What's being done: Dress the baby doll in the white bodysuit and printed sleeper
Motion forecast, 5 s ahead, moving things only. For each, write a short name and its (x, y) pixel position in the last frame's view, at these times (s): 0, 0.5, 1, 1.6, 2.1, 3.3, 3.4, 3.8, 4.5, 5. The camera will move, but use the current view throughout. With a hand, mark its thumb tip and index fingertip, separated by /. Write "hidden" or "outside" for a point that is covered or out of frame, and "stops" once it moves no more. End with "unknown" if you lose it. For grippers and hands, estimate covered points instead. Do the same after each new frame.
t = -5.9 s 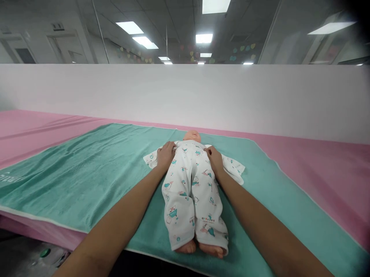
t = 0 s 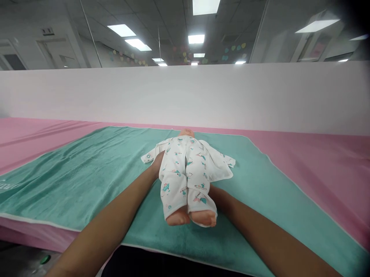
white printed sleeper: hidden (185, 174) (185, 176) (188, 174) (184, 176) (177, 175) (179, 175) (183, 175) stops

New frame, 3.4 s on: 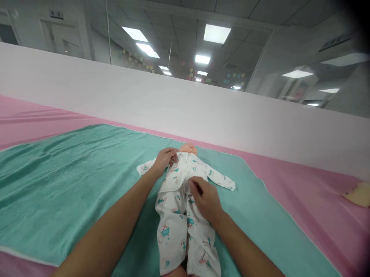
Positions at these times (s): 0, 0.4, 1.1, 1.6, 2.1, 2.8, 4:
left hand: (177, 152)/(179, 152) (187, 155)/(187, 157) (191, 153)/(191, 154) (192, 154)/(190, 156) (190, 156)/(189, 155) (190, 156)/(189, 152) (187, 163)/(187, 164)
right hand: (194, 182)/(189, 183) (191, 155)/(194, 159) (194, 154)/(194, 155) (193, 155)/(191, 156) (192, 156)/(192, 156) (192, 158)/(194, 154) (192, 168)/(194, 171)

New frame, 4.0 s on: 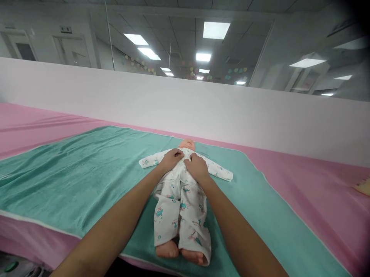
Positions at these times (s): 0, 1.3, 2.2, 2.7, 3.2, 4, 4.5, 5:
left hand: (183, 155)/(183, 156) (185, 155)/(184, 156) (183, 158)/(184, 155) (183, 158)/(184, 159) (182, 157)/(182, 160) (184, 156)/(182, 159) (185, 165)/(181, 169) (185, 165)/(184, 166)
right hand: (188, 160)/(190, 162) (186, 162)/(184, 163) (186, 163)/(183, 165) (187, 163)/(186, 165) (189, 161)/(187, 163) (188, 160)/(188, 162) (188, 174)/(192, 178) (188, 171)/(187, 170)

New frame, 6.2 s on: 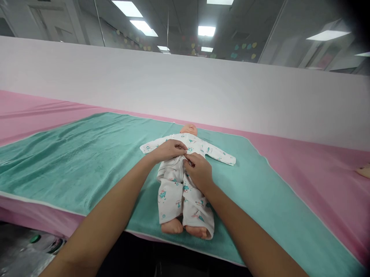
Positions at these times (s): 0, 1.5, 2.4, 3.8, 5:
right hand: (187, 160)/(183, 160) (193, 157)/(189, 152) (192, 153)/(189, 151) (193, 154)/(193, 153) (191, 155)/(193, 151)

